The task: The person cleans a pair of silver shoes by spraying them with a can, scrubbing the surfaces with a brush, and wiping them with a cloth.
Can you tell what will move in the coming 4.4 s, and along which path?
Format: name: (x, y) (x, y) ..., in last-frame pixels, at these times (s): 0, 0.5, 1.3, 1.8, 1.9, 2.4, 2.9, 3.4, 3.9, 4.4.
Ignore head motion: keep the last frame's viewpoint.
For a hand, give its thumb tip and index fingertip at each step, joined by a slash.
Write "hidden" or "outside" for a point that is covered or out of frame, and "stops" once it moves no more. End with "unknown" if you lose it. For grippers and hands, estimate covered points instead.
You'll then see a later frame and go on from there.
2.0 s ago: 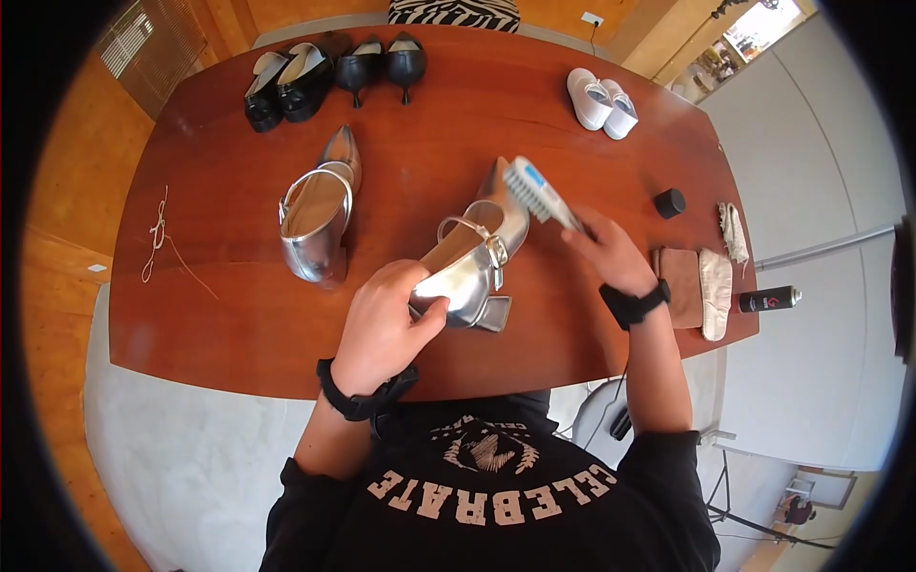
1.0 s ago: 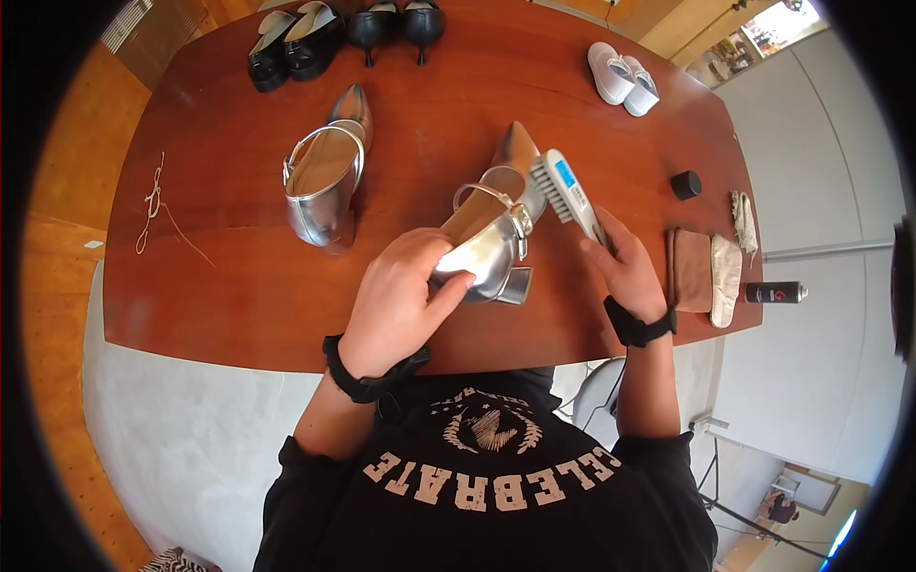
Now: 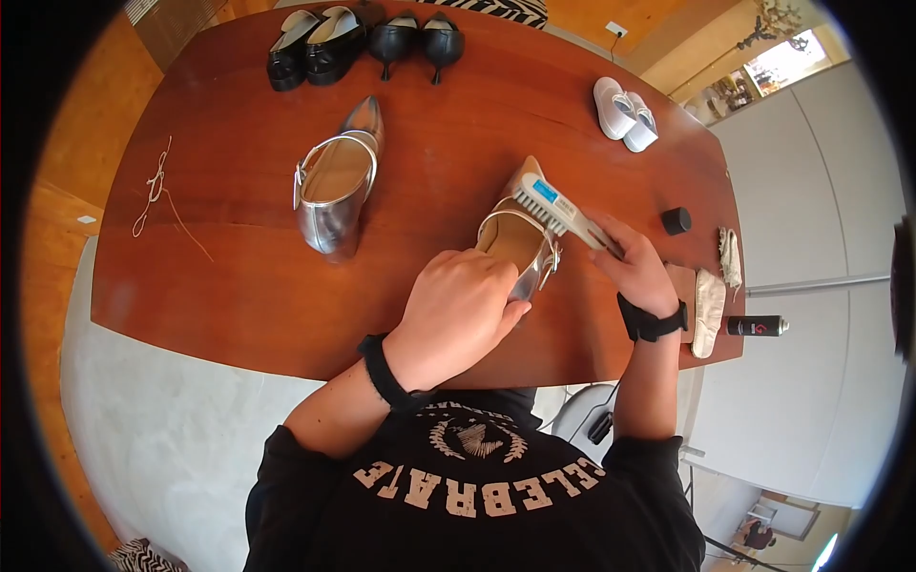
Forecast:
silver high-heeled shoe: (515, 246) (513, 245) (508, 241) (485, 247) (484, 247) (495, 247) (515, 249) (498, 247) (518, 253) (546, 264)
white scrub brush with blue label: (564, 213) (556, 196) (559, 174) (561, 256) (555, 264) (571, 216) (549, 183) (567, 232) (557, 274) (594, 271)
left hand: (519, 307)/(495, 297) (516, 306)/(494, 297) (489, 299)/(472, 282) (453, 295)/(435, 284) (450, 294)/(433, 283) (465, 297)/(452, 280) (501, 302)/(489, 281) (468, 299)/(453, 279) (493, 311)/(486, 282) (527, 315)/(530, 286)
right hand: (589, 253)/(584, 214) (586, 233)/(575, 195) (579, 221)/(577, 190) (579, 291)/(573, 259) (577, 296)/(569, 264) (588, 265)/(585, 220) (579, 221)/(570, 182) (580, 289)/(576, 248) (563, 332)/(560, 285) (585, 334)/(586, 289)

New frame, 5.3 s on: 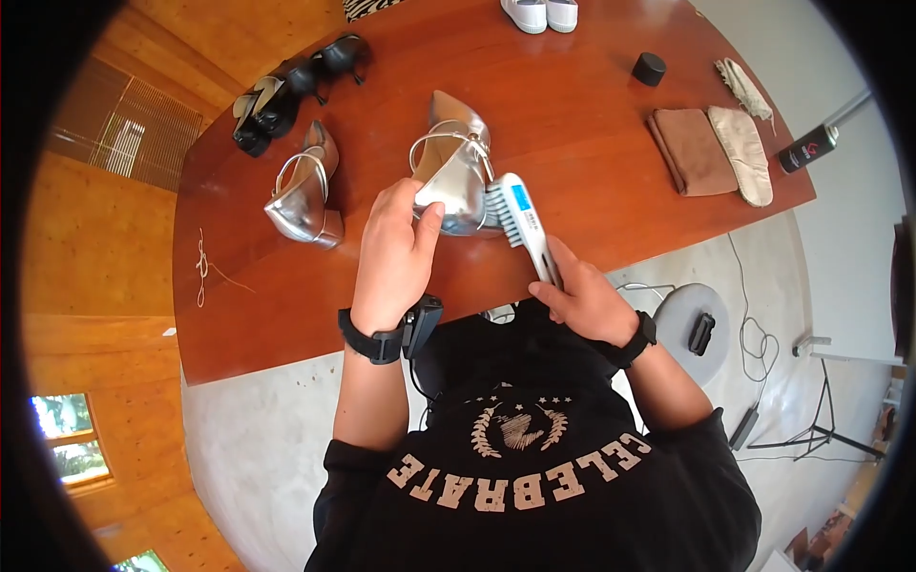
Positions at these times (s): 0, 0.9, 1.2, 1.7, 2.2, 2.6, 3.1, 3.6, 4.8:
silver high-heeled shoe: (454, 169) (434, 168) (428, 170) (427, 169) (425, 163) stops
white scrub brush with blue label: (528, 227) (522, 224) (498, 180) (498, 157) (506, 172) (473, 103) (459, 95) (499, 115) (510, 154)
left hand: (438, 206)/(427, 191) (420, 227)/(408, 222) (415, 229)/(404, 223) (418, 229)/(403, 223) (424, 226)/(410, 214) (439, 215)/(423, 201) (438, 215)/(417, 212) (436, 214)/(414, 217) (436, 215)/(422, 203)
right hand: (534, 289)/(538, 245) (544, 281)/(543, 228) (514, 238)/(517, 196) (499, 205)/(504, 176) (511, 221)/(509, 185) (491, 129)/(492, 111) (491, 121)/(477, 94) (534, 153)/(515, 113) (527, 210)/(519, 179)

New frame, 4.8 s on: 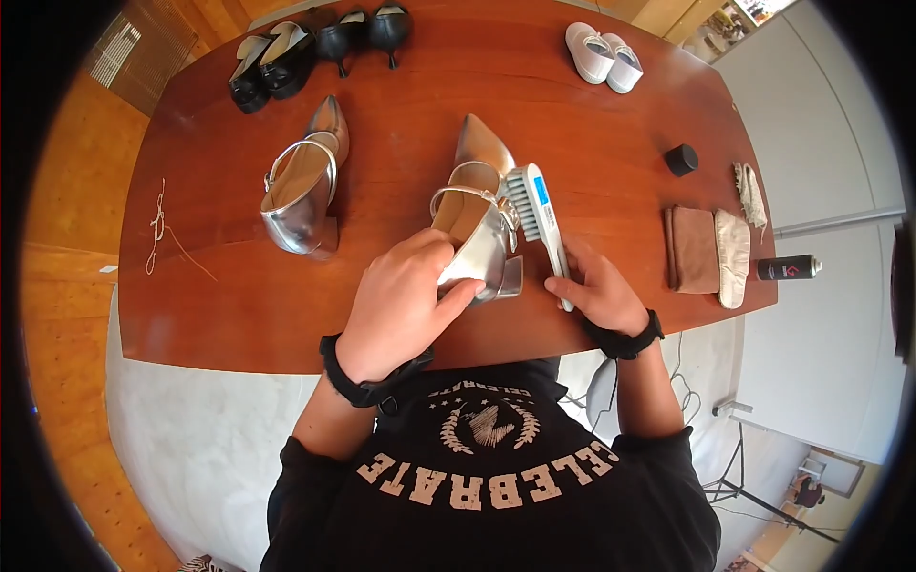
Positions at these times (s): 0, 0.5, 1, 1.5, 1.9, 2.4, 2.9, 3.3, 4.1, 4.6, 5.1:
silver high-heeled shoe: (475, 213) (478, 212) (478, 205) (479, 211) (482, 211) (476, 216) (472, 217) (471, 219) (468, 215) (468, 212) (445, 215)
white scrub brush with blue label: (545, 220) (569, 213) (538, 273) (555, 289) (558, 293) (557, 258) (547, 235) (549, 216) (541, 190) (507, 135) (529, 146)
left hand: (473, 284)/(456, 261) (480, 284)/(464, 259) (470, 296)/(465, 259) (471, 295)/(466, 255) (475, 298)/(462, 272) (458, 300)/(452, 261) (442, 302)/(440, 262) (454, 301)/(441, 274) (467, 295)/(454, 274) (483, 294)/(463, 285) (449, 302)/(428, 289)
right hand: (547, 285)/(543, 245) (571, 275)/(571, 238) (563, 322)/(554, 271) (568, 338)/(567, 302) (574, 346)/(572, 311) (565, 317)/(564, 287) (550, 294)/(549, 268) (553, 277)/(544, 246) (564, 248)/(557, 203) (541, 172)/(531, 135) (564, 188)/(542, 150)

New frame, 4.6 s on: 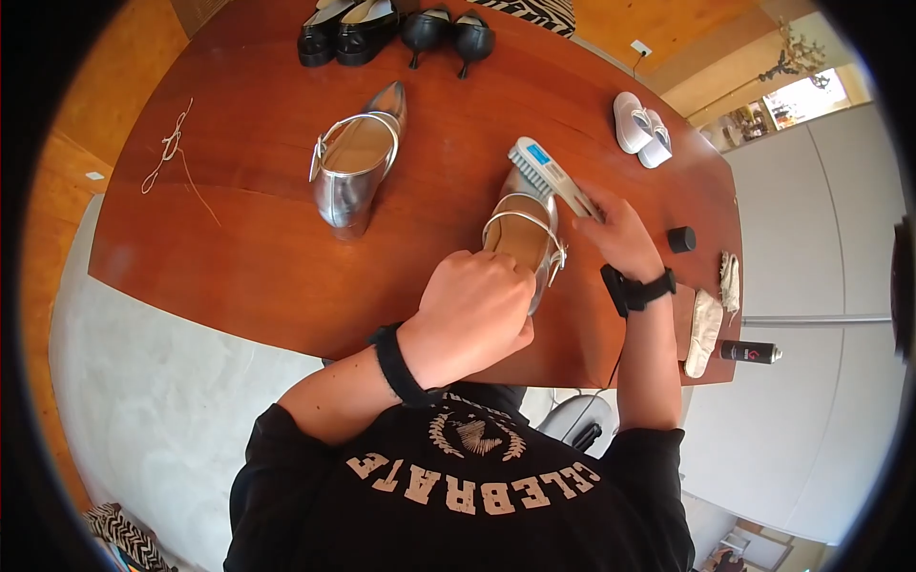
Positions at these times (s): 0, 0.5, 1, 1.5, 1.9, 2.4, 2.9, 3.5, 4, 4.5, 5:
silver high-heeled shoe: (521, 239) (498, 235) (486, 237) (487, 239) (498, 244) (515, 243) (525, 244) (535, 239) (535, 238) (549, 238) (552, 281)
white scrub brush with blue label: (555, 179) (570, 195) (572, 188) (574, 262) (545, 182) (571, 231) (565, 305) (567, 348) (568, 331) (621, 255) (601, 215)
left hand: (513, 316)/(498, 303) (480, 316)/(464, 299) (453, 319)/(440, 298) (457, 318)/(448, 291) (478, 319)/(472, 287) (488, 316)/(493, 277) (508, 316)/(513, 280) (530, 320)/(514, 294) (526, 319)/(515, 292) (544, 323)/(553, 310) (576, 363)/(573, 360)
right hand: (576, 221)/(574, 185) (591, 240)/(578, 201) (602, 224)/(584, 191) (589, 302)/(572, 269) (577, 221)/(567, 182) (575, 286)/(568, 260) (560, 363)/(554, 336) (568, 408)/(567, 372) (568, 390)/(563, 346) (623, 308)/(630, 272) (629, 261)/(632, 224)

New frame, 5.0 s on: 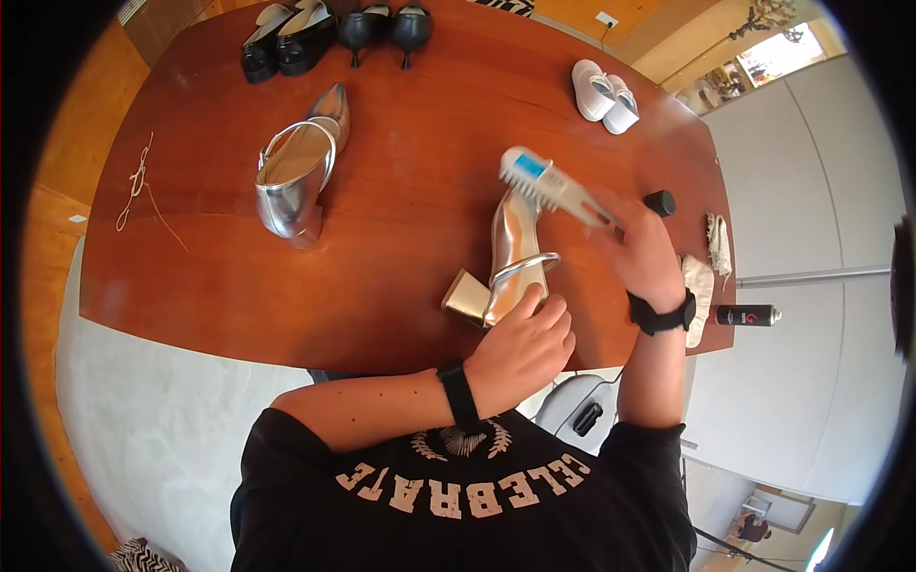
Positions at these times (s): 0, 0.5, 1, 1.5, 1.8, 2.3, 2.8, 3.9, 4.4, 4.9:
silver high-heeled shoe: (512, 263) (514, 261) (511, 256) (501, 245) (496, 240) (504, 248) (502, 250) (495, 231) (488, 223) (479, 227)
white scrub brush with blue label: (555, 187) (555, 163) (565, 167) (541, 202) (544, 188) (530, 201) (521, 193) (533, 174) (536, 172) (532, 179)
left hand: (548, 347)/(543, 344) (547, 348)/(544, 345) (547, 345)/(542, 341) (538, 331)/(533, 325) (535, 330)/(530, 324) (539, 338)/(535, 334) (538, 339)/(536, 335) (510, 326)/(520, 310) (494, 311)/(496, 296) (469, 293)/(459, 271)
right hand: (592, 232)/(592, 193) (591, 210)/(585, 179) (592, 208)/(592, 179) (574, 241)/(565, 207) (570, 229)/(564, 200) (567, 241)/(557, 199) (559, 223)/(552, 189) (566, 208)/(560, 176) (564, 209)/(561, 180) (555, 217)/(554, 186)

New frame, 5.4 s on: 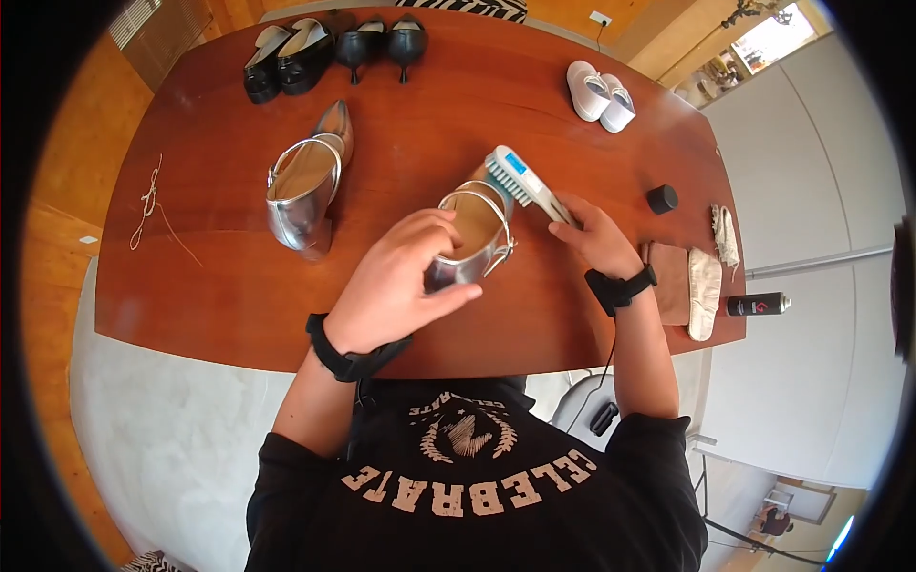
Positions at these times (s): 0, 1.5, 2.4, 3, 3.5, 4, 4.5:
silver high-heeled shoe: (472, 227) (473, 218) (474, 225) (492, 234) (513, 252) (492, 227) (490, 223)
white scrub brush with blue label: (530, 186) (538, 256) (503, 321) (617, 228) (526, 167) (556, 153) (631, 250)
left hand: (460, 281)/(442, 262) (472, 278)/(456, 260) (459, 294)/(462, 270) (543, 315)/(543, 306) (550, 331)/(549, 321) (554, 310)/(549, 307) (564, 310)/(546, 303)
right hand: (551, 225)/(548, 201) (538, 312)/(537, 294) (504, 377)/(509, 363) (644, 295)/(638, 243) (567, 191)/(541, 159) (603, 190)/(588, 146) (647, 301)/(655, 263)

